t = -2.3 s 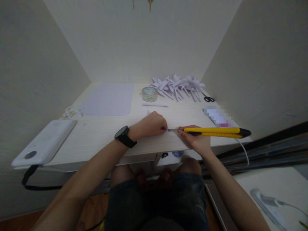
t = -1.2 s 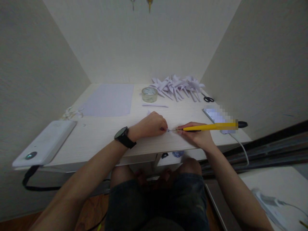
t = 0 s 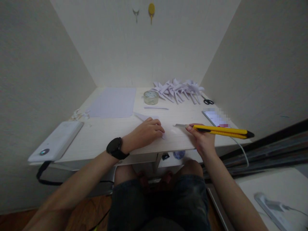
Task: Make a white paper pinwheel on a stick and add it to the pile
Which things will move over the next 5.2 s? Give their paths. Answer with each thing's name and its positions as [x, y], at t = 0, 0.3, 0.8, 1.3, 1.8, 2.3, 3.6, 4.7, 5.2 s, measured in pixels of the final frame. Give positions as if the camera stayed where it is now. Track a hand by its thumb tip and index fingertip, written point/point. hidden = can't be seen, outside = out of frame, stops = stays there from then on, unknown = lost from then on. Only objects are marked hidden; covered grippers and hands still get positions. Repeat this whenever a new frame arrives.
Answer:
yellow utility knife: [217, 131] [218, 132] [208, 130] [209, 129] [209, 129] [211, 130] [210, 129] [217, 132] [212, 128]
folded white paper triangle: [148, 119] [162, 129] [161, 128] [161, 128] [162, 124] [162, 124] [165, 119] [161, 117] [158, 117]
left hand: [161, 135]/[162, 138] [149, 134]/[153, 139] [145, 136]/[152, 138] [154, 131]/[157, 128] [166, 131]/[167, 127] [165, 131]/[167, 127] [163, 135]/[168, 133] [166, 132]/[168, 132] [167, 135]/[167, 134]
right hand: [187, 127]/[191, 126] [187, 129]/[190, 127] [182, 133]/[184, 131] [182, 131]/[184, 130] [183, 130]/[185, 129] [183, 131]/[184, 130] [183, 129]/[185, 129] [188, 128]/[191, 127] [183, 129]/[186, 129]

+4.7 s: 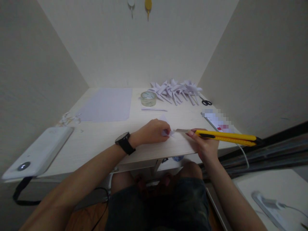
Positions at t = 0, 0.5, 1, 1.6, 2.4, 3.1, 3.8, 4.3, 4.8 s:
yellow utility knife: [220, 136] [215, 132] [214, 133] [214, 134] [214, 135] [214, 136] stops
folded white paper triangle: [160, 120] [158, 121] [161, 121] [163, 123] [164, 123] [164, 122] [165, 122] stops
left hand: [166, 136]/[168, 136] [167, 140]/[168, 138] [165, 140]/[167, 139] [165, 142]/[168, 141] [166, 141]/[168, 143] [166, 141]/[168, 144] [166, 140]/[169, 143] [166, 139]/[167, 143] [165, 139]/[166, 143]

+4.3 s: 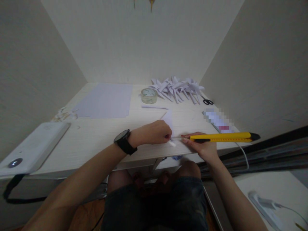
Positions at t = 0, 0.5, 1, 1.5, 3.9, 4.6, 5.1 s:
yellow utility knife: [217, 137] [217, 138] [217, 138] [217, 138] [219, 142] [220, 145] [220, 151]
folded white paper triangle: [167, 121] [167, 120] [168, 120] [168, 120] [157, 144] [160, 146] [161, 145]
left hand: [166, 138]/[167, 142] [165, 137]/[166, 142] [166, 137]/[166, 142] [166, 137]/[166, 142] [165, 135]/[169, 136] [164, 136]/[164, 131] [161, 133]/[165, 130]
right hand: [183, 139]/[184, 138] [183, 139]/[184, 138] [184, 139]/[184, 138] [183, 139]/[184, 138] [185, 138]/[186, 138] [187, 141]/[187, 141] [184, 148]/[184, 144]

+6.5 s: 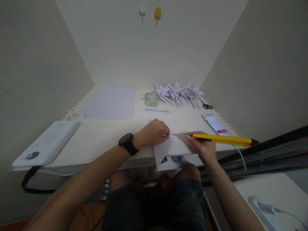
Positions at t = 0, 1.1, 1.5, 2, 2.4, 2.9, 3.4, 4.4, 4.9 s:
yellow utility knife: [219, 139] [213, 132] [212, 132] [210, 129] [210, 130] [210, 130] [209, 127] [210, 130] [219, 131]
left hand: [167, 137]/[167, 137] [167, 136]/[168, 137] [168, 136]/[168, 137] [167, 135]/[168, 137] [167, 135]/[168, 137] [167, 135]/[168, 137] [166, 134]/[168, 137] [166, 133]/[167, 136] [168, 130]/[169, 133]
right hand: [186, 136]/[187, 136] [183, 133]/[185, 133] [182, 133]/[184, 133] [181, 132]/[183, 133] [181, 132]/[183, 133] [182, 132]/[183, 133] [181, 131]/[183, 133] [180, 132]/[182, 133] [184, 128]/[184, 126]

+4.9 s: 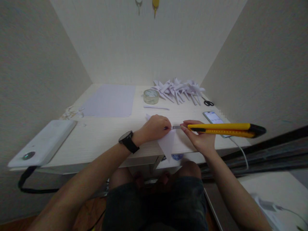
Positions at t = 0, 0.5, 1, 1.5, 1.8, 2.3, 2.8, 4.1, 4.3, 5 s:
yellow utility knife: [220, 129] [228, 129] [221, 128] [221, 129] [221, 128] [215, 127] [215, 128] [219, 130] stops
folded white paper triangle: [165, 141] [160, 141] [159, 131] [163, 133] [164, 135] [160, 132] [158, 136] [152, 124] [150, 128] [151, 119]
left hand: [167, 129]/[169, 131] [168, 130]/[169, 134] [163, 124]/[162, 121] [164, 129]/[170, 126] [169, 136]/[171, 129] [166, 137]/[171, 134] [167, 139]/[174, 133] [169, 135]/[168, 136] [170, 133]/[166, 134] [171, 134]/[171, 136]
right hand: [183, 126]/[184, 124] [186, 130]/[188, 129] [194, 130]/[197, 127] [194, 130]/[196, 127] [196, 129]/[198, 126] [189, 133]/[192, 130] [188, 134]/[190, 131] [190, 133]/[192, 130] [194, 130]/[196, 128] [189, 133]/[191, 131]

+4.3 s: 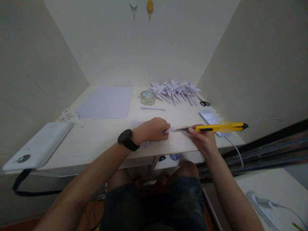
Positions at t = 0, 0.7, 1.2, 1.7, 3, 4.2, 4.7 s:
folded white paper triangle: [147, 129] [147, 120] stops
left hand: [166, 134]/[162, 135] [167, 135]/[167, 137] stops
right hand: [189, 130]/[192, 128] [185, 133]/[187, 131] [183, 134]/[185, 133] stops

